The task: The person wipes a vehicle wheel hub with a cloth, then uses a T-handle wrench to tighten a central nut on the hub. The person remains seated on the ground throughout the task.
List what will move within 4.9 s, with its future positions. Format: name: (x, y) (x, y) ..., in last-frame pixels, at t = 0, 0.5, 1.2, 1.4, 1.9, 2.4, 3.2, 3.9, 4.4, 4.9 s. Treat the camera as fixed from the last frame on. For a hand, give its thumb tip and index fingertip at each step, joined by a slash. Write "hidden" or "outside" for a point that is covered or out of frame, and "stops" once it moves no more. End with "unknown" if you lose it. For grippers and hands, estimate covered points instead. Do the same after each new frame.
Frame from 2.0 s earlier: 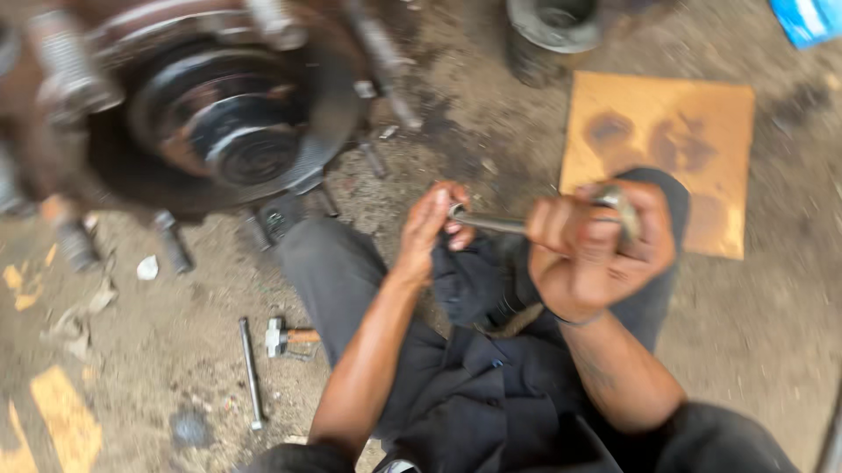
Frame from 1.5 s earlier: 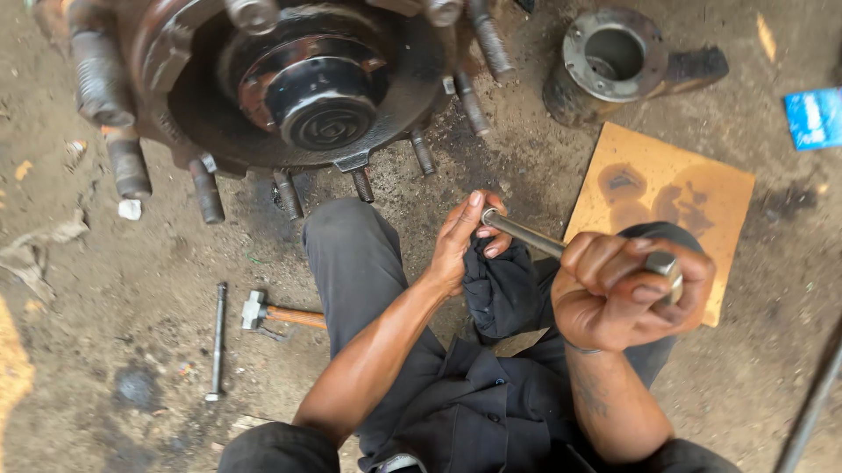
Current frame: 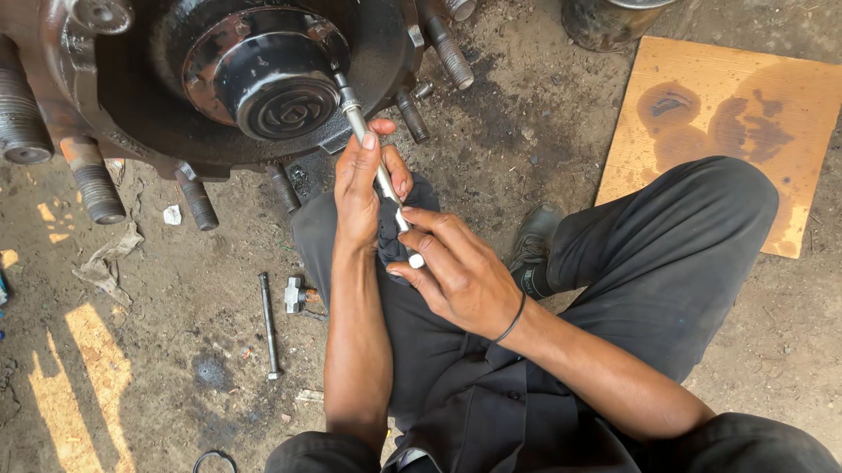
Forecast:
L-shaped steel socket wrench: (382, 175) (383, 174) (383, 174) (398, 182) (380, 166) (385, 173) (399, 159) (352, 134) (358, 141) (345, 121)
black cloth: (392, 236) (399, 223) (385, 223) (414, 213) (413, 188) (413, 186) (402, 197) (406, 123) (363, 195) (355, 186)
left hand: (367, 135)/(394, 125) (372, 120)/(388, 125) (373, 115)/(388, 110) (377, 120)/(402, 109) (346, 107)/(386, 103) (344, 107)/(379, 89) (379, 90)/(397, 100) (294, 37)/(324, 11) (303, 56)/(341, 50) (312, 49)/(349, 53)
right hand: (395, 275)/(404, 237) (431, 252)/(447, 234) (392, 245)/(407, 259) (403, 246)/(429, 257) (412, 236)/(433, 223) (407, 231)/(426, 211) (407, 227)/(410, 216) (381, 209)/(408, 198) (371, 201)/(363, 190) (343, 280)/(359, 263)

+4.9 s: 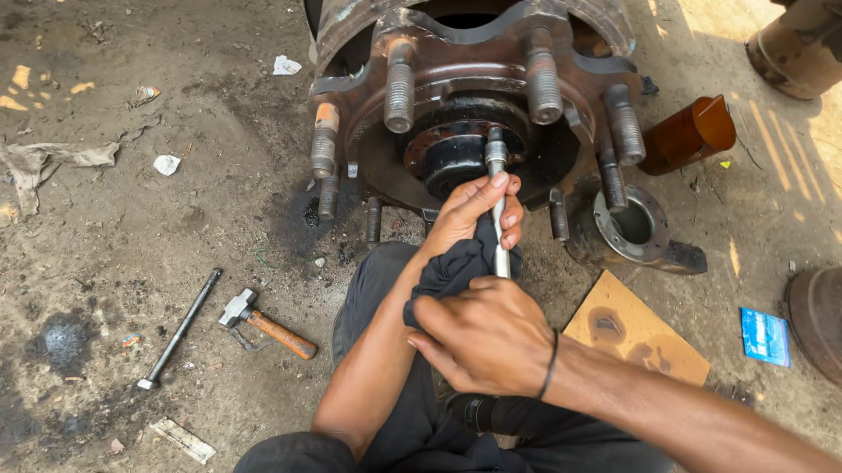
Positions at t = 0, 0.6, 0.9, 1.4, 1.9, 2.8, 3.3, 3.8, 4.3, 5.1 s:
L-shaped steel socket wrench: (500, 230) (507, 223) (514, 230) (489, 229) (510, 232) (501, 239) (506, 241) (451, 234) (451, 235) (447, 225)
black cloth: (454, 269) (471, 280) (487, 279) (460, 358) (498, 367) (465, 380) (473, 335) (422, 334) (364, 283) (363, 297)
left hand: (498, 174)/(513, 189) (502, 159)/(523, 173) (509, 162)/(532, 181) (486, 206)/(493, 245) (503, 206)/(522, 247) (497, 198)/(509, 245) (502, 196)/(518, 230) (441, 190)/(462, 221) (451, 192)/(460, 216) (446, 180)/(454, 207)
right hand: (423, 338)/(452, 332) (481, 291)/(513, 303) (542, 316)/(565, 302) (512, 305)/(533, 319) (543, 308)/(547, 307) (510, 312)/(530, 308) (516, 315)/(538, 317) (474, 304)/(482, 305) (447, 282)/(412, 306) (379, 338)/(378, 313)

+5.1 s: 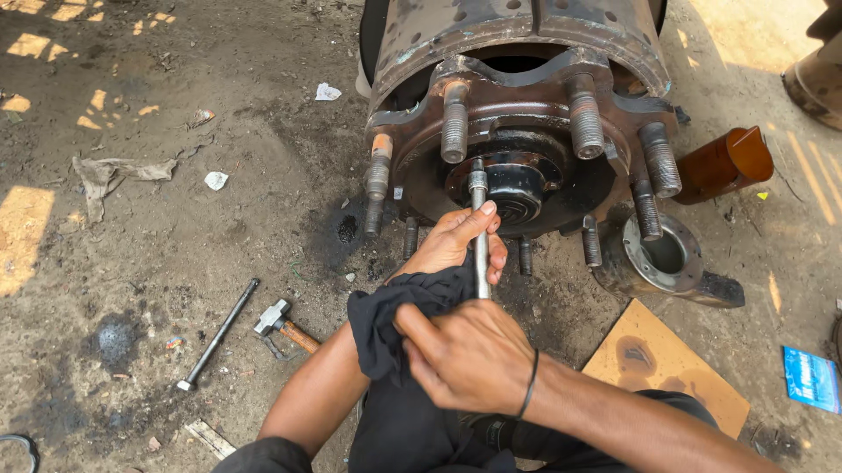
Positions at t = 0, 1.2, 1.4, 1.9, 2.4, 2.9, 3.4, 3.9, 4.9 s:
L-shaped steel socket wrench: (482, 250) (476, 244) (478, 247) (476, 242) (478, 252) (464, 254) (476, 257) (473, 251) (471, 261)
black cloth: (392, 315) (512, 114) (553, 47) stops
right hand: (414, 356)/(414, 332) (385, 346)/(413, 341) (385, 346)/(422, 347) (408, 344)/(455, 363) (479, 361)/(471, 331) (475, 325)/(478, 339) (470, 321)/(513, 337) (471, 324)/(471, 311) (445, 342)/(465, 346)

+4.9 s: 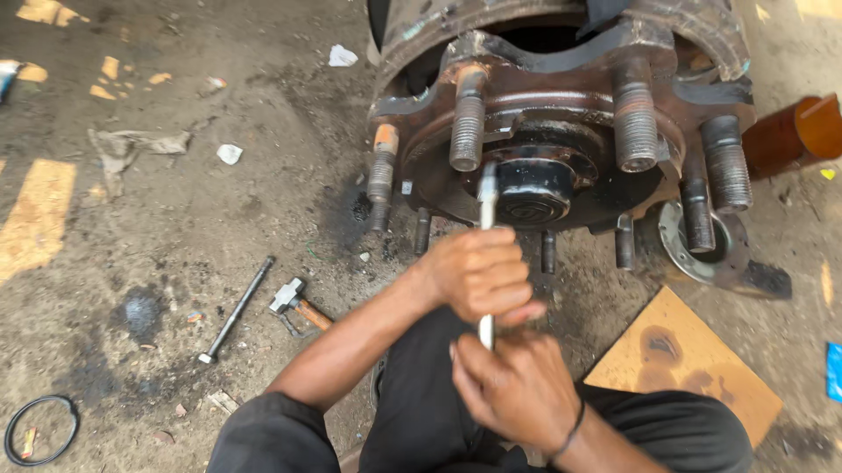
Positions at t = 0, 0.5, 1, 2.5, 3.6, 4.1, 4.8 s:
L-shaped steel socket wrench: (487, 269) (464, 268) (466, 285) (484, 273) (472, 271) (472, 271) (534, 286)
left hand: (540, 304)/(494, 294) (508, 293)/(475, 287) (508, 294)/(476, 279) (515, 289)/(492, 279) (517, 283)/(484, 273) (514, 288)/(485, 271) (569, 293)/(552, 275)
right hand: (455, 357)/(477, 363) (434, 347)/(460, 356) (425, 376)/(451, 345) (477, 339)/(476, 325) (421, 330)/(458, 350) (443, 329)/(467, 352) (494, 333)/(516, 353)

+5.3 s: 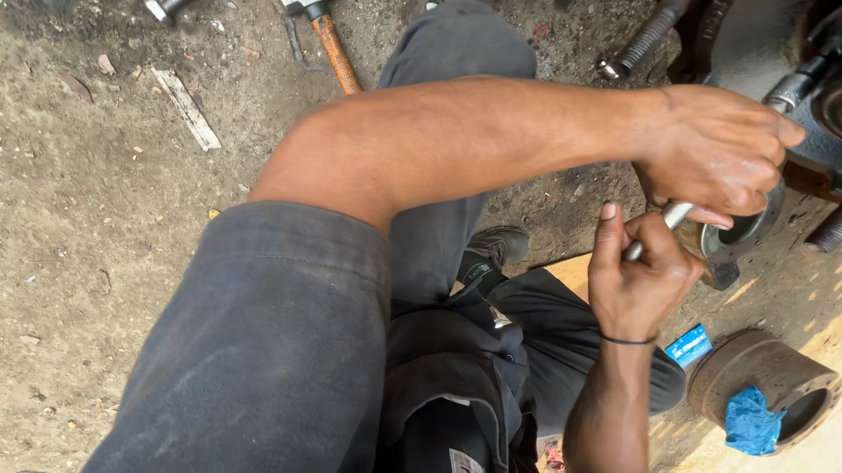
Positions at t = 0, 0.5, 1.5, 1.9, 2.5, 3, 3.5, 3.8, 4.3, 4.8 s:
L-shaped steel socket wrench: (697, 191) (695, 205) (688, 192) (679, 208) (700, 216) (686, 200) (677, 203) (644, 197) (633, 276) (663, 410)
left hand: (716, 214)/(702, 182) (698, 216)/(689, 179) (677, 210)/(680, 189) (678, 208)/(665, 181) (702, 189)/(699, 160) (689, 179)/(677, 168) (668, 205)/(685, 187) (663, 206)/(659, 174) (598, 271)/(595, 263) (592, 383)/(585, 347)
right hand: (615, 210)/(619, 255) (617, 239)/(673, 230) (656, 245)/(662, 269) (728, 310)/(674, 312) (735, 285)/(687, 281) (613, 224)/(626, 261) (595, 239)/(608, 258) (575, 217)/(588, 239) (648, 278)/(633, 266) outside/(723, 462)

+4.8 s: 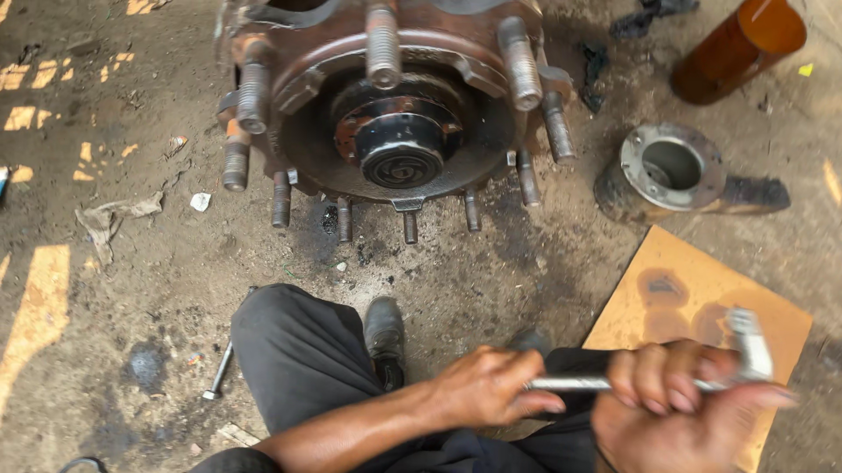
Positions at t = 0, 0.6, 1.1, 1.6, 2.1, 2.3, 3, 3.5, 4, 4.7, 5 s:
L-shaped steel socket wrench: (612, 384) (623, 408) (725, 455) (518, 356) (454, 364) (451, 355) (440, 326) (491, 283) (497, 193) (490, 216) (491, 217)
left hand: (548, 413)/(522, 385) (567, 452)/(531, 426) (544, 470)/(550, 470) (460, 389)/(518, 271) (461, 414)/(461, 297) (485, 403)/(476, 301) (402, 309)/(400, 265) (429, 249)/(446, 260) (431, 198)/(448, 198) (421, 186)/(442, 194) (421, 188)/(440, 198)
right hand: (790, 407)/(697, 385) (753, 407)/(659, 403) (833, 447)/(782, 470) (527, 362)/(519, 395) (460, 359)/(450, 387) (468, 346)/(450, 372) (464, 354)/(463, 369) (502, 301)/(536, 310) (522, 200)/(559, 175) (501, 228)/(546, 209) (496, 231)/(542, 214)

